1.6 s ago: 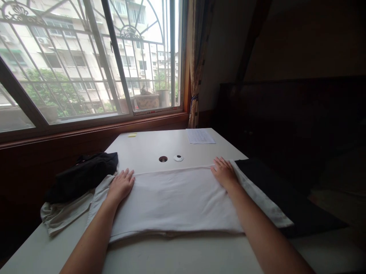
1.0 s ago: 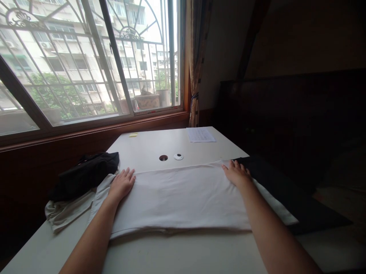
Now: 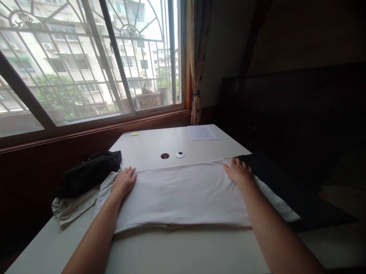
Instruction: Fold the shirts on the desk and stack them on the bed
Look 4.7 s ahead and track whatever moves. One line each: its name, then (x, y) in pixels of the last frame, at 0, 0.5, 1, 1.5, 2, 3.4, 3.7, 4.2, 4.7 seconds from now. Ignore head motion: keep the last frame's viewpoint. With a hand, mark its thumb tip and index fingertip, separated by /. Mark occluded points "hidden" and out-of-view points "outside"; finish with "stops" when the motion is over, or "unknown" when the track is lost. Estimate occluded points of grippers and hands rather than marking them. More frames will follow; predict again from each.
white shirt: (180, 195) (180, 195) (176, 195) (174, 197) (168, 207) stops
left hand: (135, 175)/(134, 169) (123, 179)/(126, 174) (100, 208)/(91, 198) (95, 205)/(89, 194) (73, 241)/(70, 225) (113, 194)/(110, 185) (110, 195)/(111, 182) (117, 197)/(118, 186) (116, 197)/(116, 186)
right hand: (225, 162)/(234, 159) (225, 162)/(234, 159) (179, 182)/(180, 170) (172, 195)/(170, 179) (164, 213)/(160, 193) (198, 166)/(204, 159) (202, 166)/(205, 156) (203, 167)/(208, 160) (209, 165)/(217, 159)

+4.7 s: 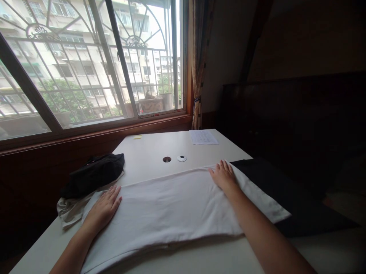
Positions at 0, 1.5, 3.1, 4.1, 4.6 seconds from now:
left hand: (119, 199)/(119, 188) (119, 199)/(119, 188) (106, 203)/(108, 193) (87, 234)/(77, 223) (85, 235)/(78, 223)
right hand: (210, 169)/(218, 164) (191, 234)/(180, 213) (226, 213)/(219, 197) stops

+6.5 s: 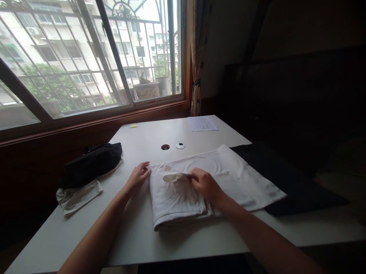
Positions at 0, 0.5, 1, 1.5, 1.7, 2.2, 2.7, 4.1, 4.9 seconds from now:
white shirt: (203, 185) (201, 187) (192, 186) (172, 191) (172, 191) (176, 191) (179, 186) (177, 190) (181, 191)
left hand: (151, 170)/(151, 164) (156, 179)/(147, 166) (150, 179)/(143, 164) (134, 194)/(138, 186) (144, 209)/(148, 194) (152, 207)/(159, 198) (143, 204)/(147, 191) (123, 203)/(135, 193) (126, 205)/(139, 195)
right hand: (191, 177)/(190, 181) (194, 172)/(194, 168) (186, 177)/(191, 160) (165, 172)/(163, 167) (166, 167)/(164, 166) (178, 165)/(176, 164) (171, 212)/(172, 205) (182, 168)/(183, 160) (201, 170)/(201, 161)

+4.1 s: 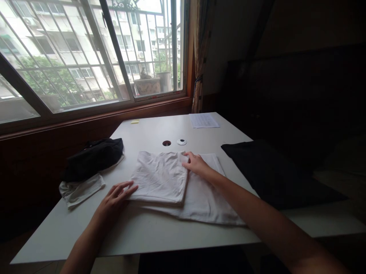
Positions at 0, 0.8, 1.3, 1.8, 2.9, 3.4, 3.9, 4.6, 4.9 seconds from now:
white shirt: (178, 185) (182, 186) (184, 185) (184, 183) (189, 182) (192, 183) (193, 181) (177, 188) (176, 194)
left hand: (126, 197)/(137, 187) (128, 198)/(141, 189) (167, 205)/(174, 197) (197, 201)/(197, 205) (218, 198)/(220, 202) (231, 202)/(231, 205) (211, 210)/(214, 191) (125, 205)/(135, 188) (126, 223)/(137, 209)
right hand: (184, 163)/(185, 156) (202, 165)/(203, 157) (201, 165)/(203, 156) (203, 163)/(204, 153) (214, 155)/(215, 147) (217, 157)/(218, 149) (216, 160)/(219, 150) (205, 166)/(206, 154) (203, 166)/(204, 154)

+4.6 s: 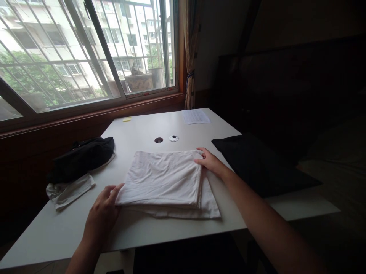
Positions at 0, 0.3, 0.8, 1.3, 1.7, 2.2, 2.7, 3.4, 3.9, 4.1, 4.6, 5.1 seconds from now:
white shirt: (167, 183) (166, 189) (165, 188) (166, 189) (164, 187) (164, 187) (160, 187) (158, 187) (160, 188) (160, 189) (163, 187) (163, 186)
left hand: (115, 203)/(125, 185) (115, 220)/(127, 206) (135, 162)/(134, 155) (133, 161)/(132, 156) (131, 161)/(131, 156) (130, 160)/(132, 157) (128, 161)/(129, 158) (139, 170)/(143, 163) (140, 169)/(142, 159) (139, 169)/(141, 159) unknown
right hand: (195, 160)/(196, 149) (193, 160)/(194, 148) (194, 160)/(192, 149) (194, 157)/(193, 148) (192, 155)/(191, 148) (192, 154)/(190, 148) (179, 192)/(172, 174) (167, 201)/(158, 188) (157, 185)/(153, 172) (144, 179)/(143, 166) (172, 160)/(173, 150) (182, 156)/(179, 149)

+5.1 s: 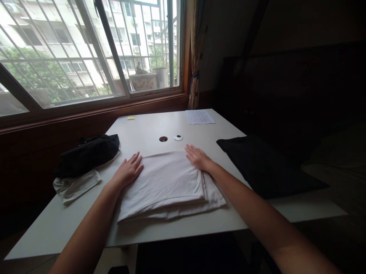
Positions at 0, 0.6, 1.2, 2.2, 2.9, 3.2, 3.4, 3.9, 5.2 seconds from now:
left hand: (143, 165)/(143, 156) (169, 221)/(181, 196) (131, 211)/(143, 195) (119, 222)/(133, 209) (116, 217)/(132, 209) (121, 215)/(131, 207) (120, 213)/(130, 205) (117, 215)/(127, 206) (168, 165)/(169, 157)
right hand: (187, 155)/(185, 148) (187, 155)/(185, 148) (199, 152)/(194, 149) (217, 191)/(202, 182) (210, 202)/(196, 195) (211, 197)/(194, 192) (204, 197)/(192, 195) (214, 187)/(203, 183) (178, 164)/(173, 157)

